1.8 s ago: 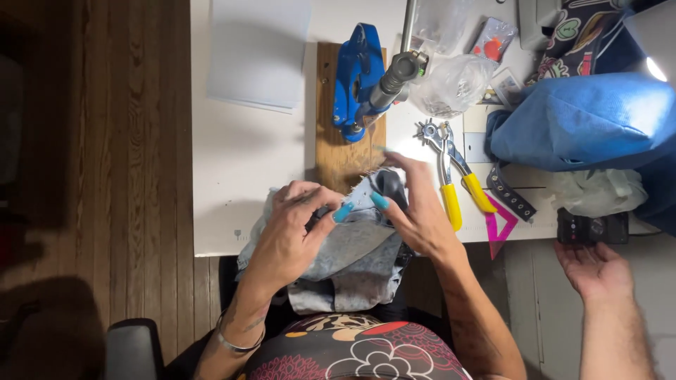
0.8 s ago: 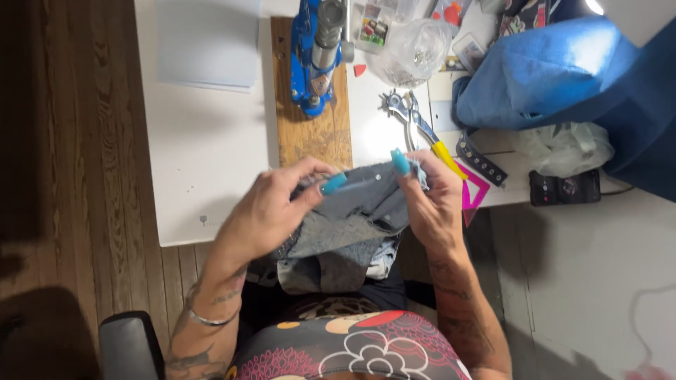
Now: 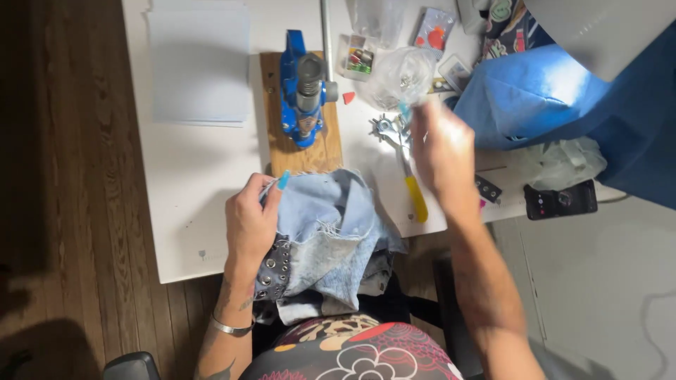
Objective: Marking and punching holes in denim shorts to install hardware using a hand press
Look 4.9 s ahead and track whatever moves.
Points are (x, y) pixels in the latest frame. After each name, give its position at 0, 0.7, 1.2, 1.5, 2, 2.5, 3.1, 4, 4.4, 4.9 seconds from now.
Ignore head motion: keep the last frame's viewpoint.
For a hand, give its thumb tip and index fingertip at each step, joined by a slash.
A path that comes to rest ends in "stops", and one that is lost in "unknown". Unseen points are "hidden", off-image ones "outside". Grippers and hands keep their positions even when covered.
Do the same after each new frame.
light blue denim shorts: (322, 241) (320, 242) (322, 245) (321, 245) (308, 247) (314, 248) (312, 237) (307, 226) (312, 220) (311, 227)
metal lever of the blue hand press: (326, 37) (326, 37) (326, 37) (326, 37) (326, 37) (326, 37) (326, 37) (326, 37) (312, 32) (314, 142)
left hand: (277, 187)/(273, 191) (276, 187)/(269, 196) (279, 188)/(276, 195) (278, 190)/(274, 195) (274, 189)/(270, 198) (276, 190)/(270, 194) (281, 176)/(285, 176) (276, 136)/(276, 151) stops
right hand: (410, 123)/(411, 123) (410, 74)/(418, 71) (371, 148)/(365, 143) (353, 150)/(349, 132) (308, 137)/(306, 137) (299, 141)/(303, 121) (353, 157)/(356, 155) (330, 137)/(335, 127) (384, 18)/outside (434, 213)/(415, 198)

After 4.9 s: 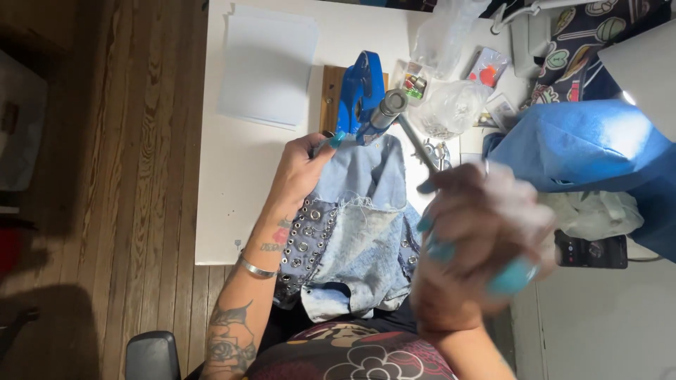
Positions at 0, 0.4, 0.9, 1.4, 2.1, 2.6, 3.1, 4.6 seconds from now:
light blue denim shorts: (352, 230) (350, 226) (357, 231) (364, 249) (385, 297) (352, 235) (364, 223) (339, 238)
metal lever of the blue hand press: (418, 146) (422, 147) (408, 61) stops
left hand: (335, 142)/(329, 157) (338, 141)/(334, 153) (336, 141)/(338, 153) (308, 218)/(309, 215) (245, 245)/(255, 241) (271, 177)/(273, 177) (325, 184)/(322, 168) (315, 200)/(317, 185)
right hand: (521, 226)/(504, 210) (438, 193)/(452, 226) (405, 83)/(407, 88) (444, 187)/(437, 188) (528, 241)/(525, 226) (419, 178)/(417, 172) (484, 116)/(479, 114) (370, 135)/(371, 134)

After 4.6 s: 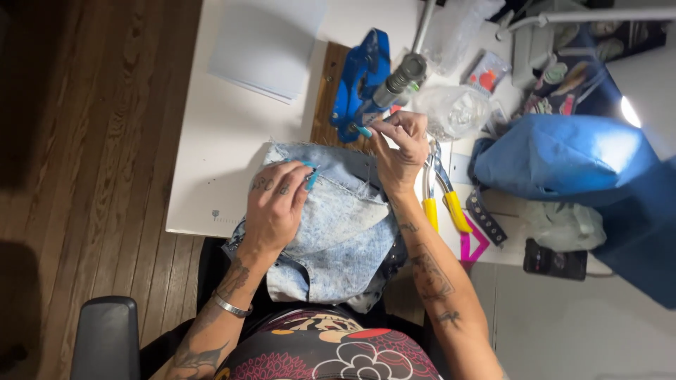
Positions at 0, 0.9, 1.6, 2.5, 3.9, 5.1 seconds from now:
light blue denim shorts: (327, 224) (344, 228) (340, 218) (336, 215) (341, 215) (345, 218)
metal lever of the blue hand press: (424, 26) (424, 26) (424, 26) (424, 26) hidden (425, 50)
left hand: (308, 181)/(311, 166) (342, 167)/(340, 156) (333, 118)/(327, 131) (328, 114)/(328, 128) (329, 122)/(333, 133) (341, 121)/(339, 131)
right hand: (371, 124)/(373, 123) (389, 172)/(399, 164) (384, 127)/(397, 114) (376, 119)/(399, 114) unknown

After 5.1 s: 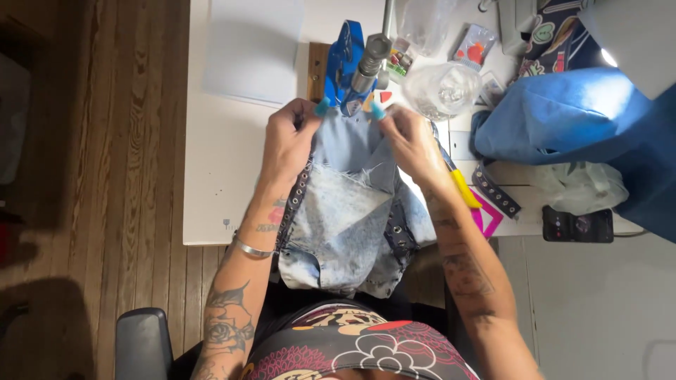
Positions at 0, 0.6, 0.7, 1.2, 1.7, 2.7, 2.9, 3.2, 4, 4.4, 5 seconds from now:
light blue denim shorts: (349, 209) (353, 225) (342, 228) (341, 223) (341, 223) (341, 223) (341, 223) (341, 223) (348, 223) (345, 204) (346, 205)
left hand: (324, 112)/(325, 123) (290, 201)/(283, 196) (290, 200)/(286, 183) (291, 170)/(281, 143) (320, 203)/(327, 187) (294, 189)/(297, 180) (291, 192)/(293, 183) (296, 189)/(299, 180) (334, 161)/(334, 147) (323, 113)/(322, 118) (330, 101)/(325, 119)
right hand: (378, 114)/(382, 133) (447, 169)/(443, 164) (428, 167)/(423, 159) (456, 113)/(454, 108) (440, 97)/(444, 101) (365, 118)/(369, 110) (357, 112)/(356, 108) (344, 107)/(347, 113) (378, 140)/(385, 133) (377, 103)/(388, 91) (369, 98)/(386, 95)

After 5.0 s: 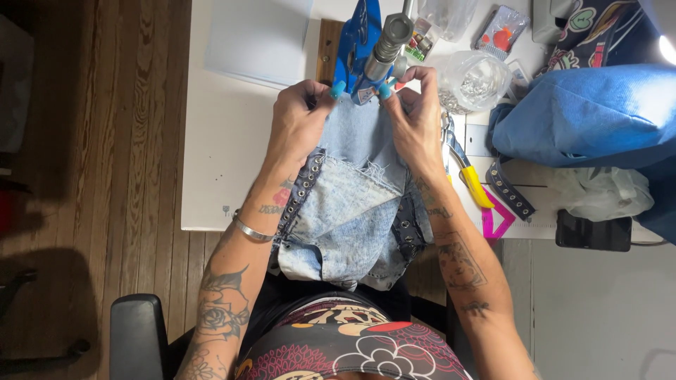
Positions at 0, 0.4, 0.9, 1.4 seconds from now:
metal lever of the blue hand press: (407, 7) (407, 7) outside (424, 98)
left hand: (339, 87)/(333, 107) (332, 97)/(332, 102) (332, 95)/(330, 102) (335, 92)/(338, 93)
right hand: (382, 87)/(400, 83) (379, 96)/(394, 73) (447, 49)/(443, 55) (500, 117)/(527, 169)

